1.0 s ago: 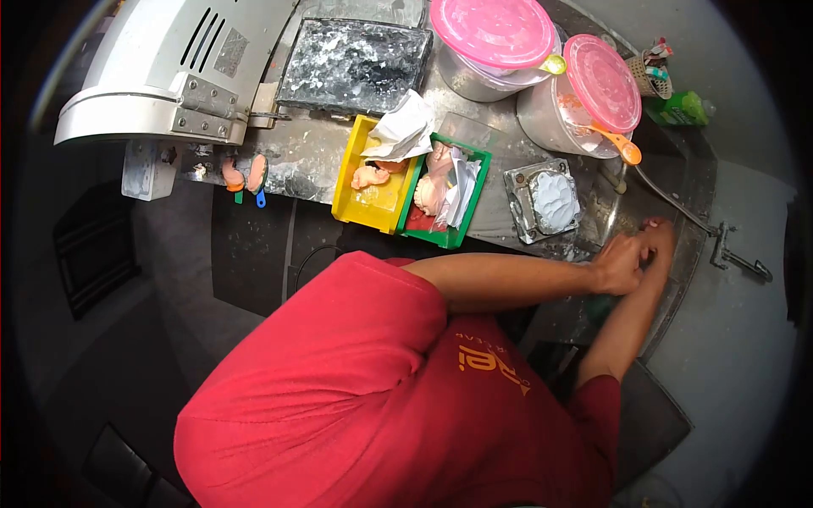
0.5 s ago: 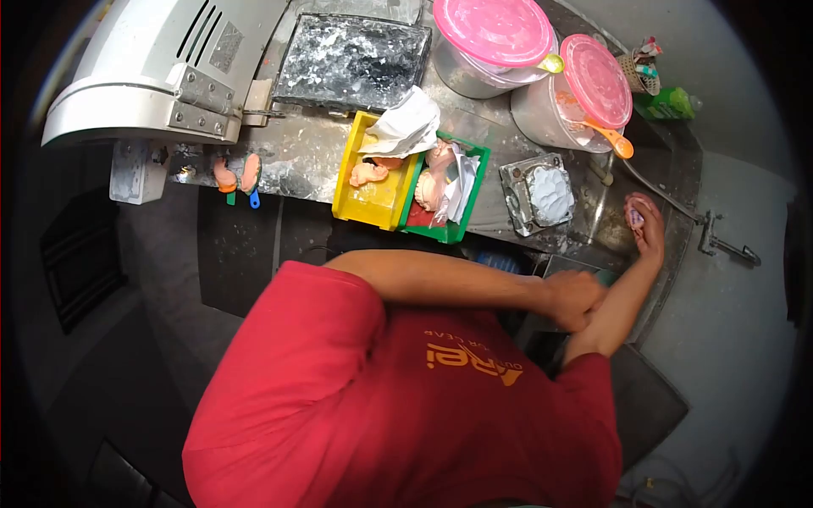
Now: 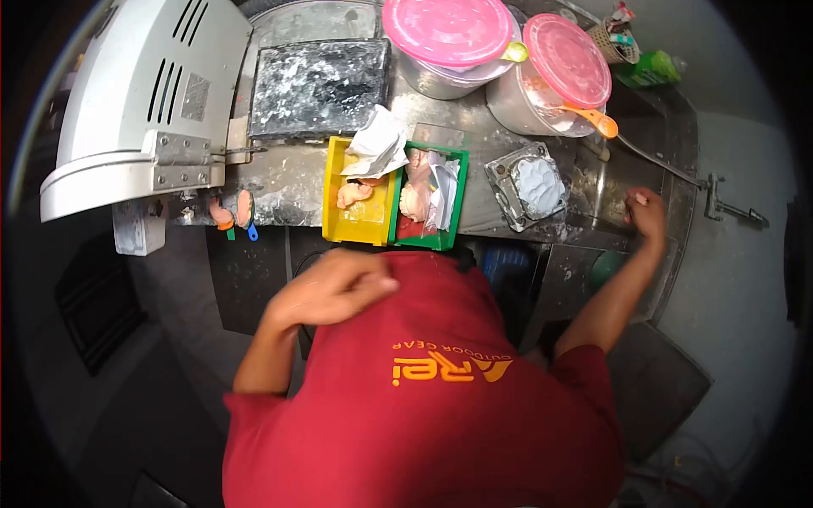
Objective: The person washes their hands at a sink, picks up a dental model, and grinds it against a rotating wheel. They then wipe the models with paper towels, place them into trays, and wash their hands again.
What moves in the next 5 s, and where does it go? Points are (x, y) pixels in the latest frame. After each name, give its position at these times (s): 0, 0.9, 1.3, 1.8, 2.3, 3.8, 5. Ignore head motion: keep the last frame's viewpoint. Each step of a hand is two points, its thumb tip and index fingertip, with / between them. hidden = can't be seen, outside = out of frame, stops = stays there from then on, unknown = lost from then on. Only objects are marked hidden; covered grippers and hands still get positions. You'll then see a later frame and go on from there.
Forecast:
pink dental model: (639, 199) (670, 225) (654, 209) (601, 233) (448, 279) (405, 216) (406, 214)
cream dental model: (412, 201) (412, 201) (412, 201) (419, 203) (427, 205) (317, 226) (333, 217)
folded white paper slip: (445, 193) (445, 193) (445, 193) (445, 193) (445, 193) (437, 178) (441, 179)
left hand: (388, 287)/(371, 292) (354, 310)/(360, 302) (360, 262)/(357, 251) (408, 220)/(415, 186) (423, 232)/(433, 201) (294, 207)/(312, 222) (317, 230)/(321, 216)
right hand: (637, 189)/(636, 179) (681, 221)/(678, 203) (660, 189)/(664, 181) (588, 235)/(586, 216) (447, 294)/(430, 271) (408, 219)/(405, 195) (410, 221)/(406, 193)

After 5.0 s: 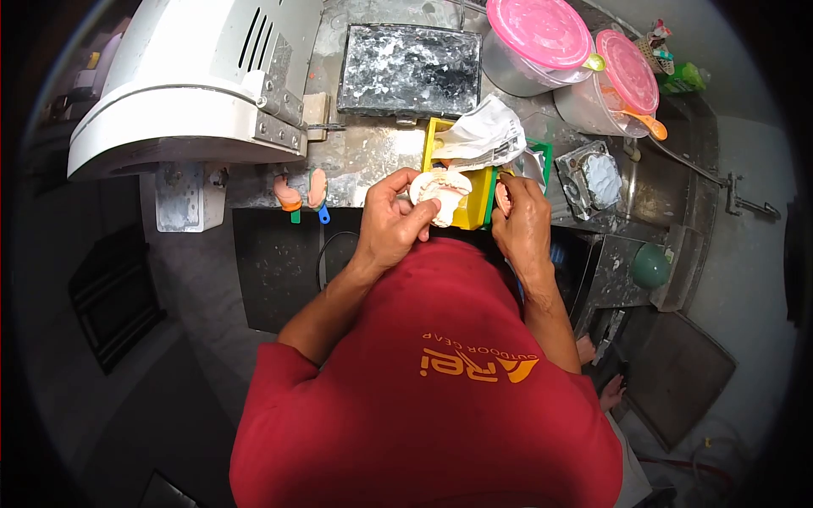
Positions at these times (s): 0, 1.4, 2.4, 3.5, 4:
pink dental model: (503, 197) (540, 212) (504, 182) (505, 189) (510, 184)
cream dental model: (440, 194) (509, 192) hidden hidden hidden
left hand: (437, 204)/(437, 191) (514, 203)/(503, 184) (461, 215)/(460, 205) (424, 80)/(416, 72) (427, 71)/(423, 66)
right hand: (507, 204)/(504, 178) (527, 207)/(540, 188) (509, 193)/(510, 165) (519, 168)/(521, 160) (528, 168)/(533, 163)

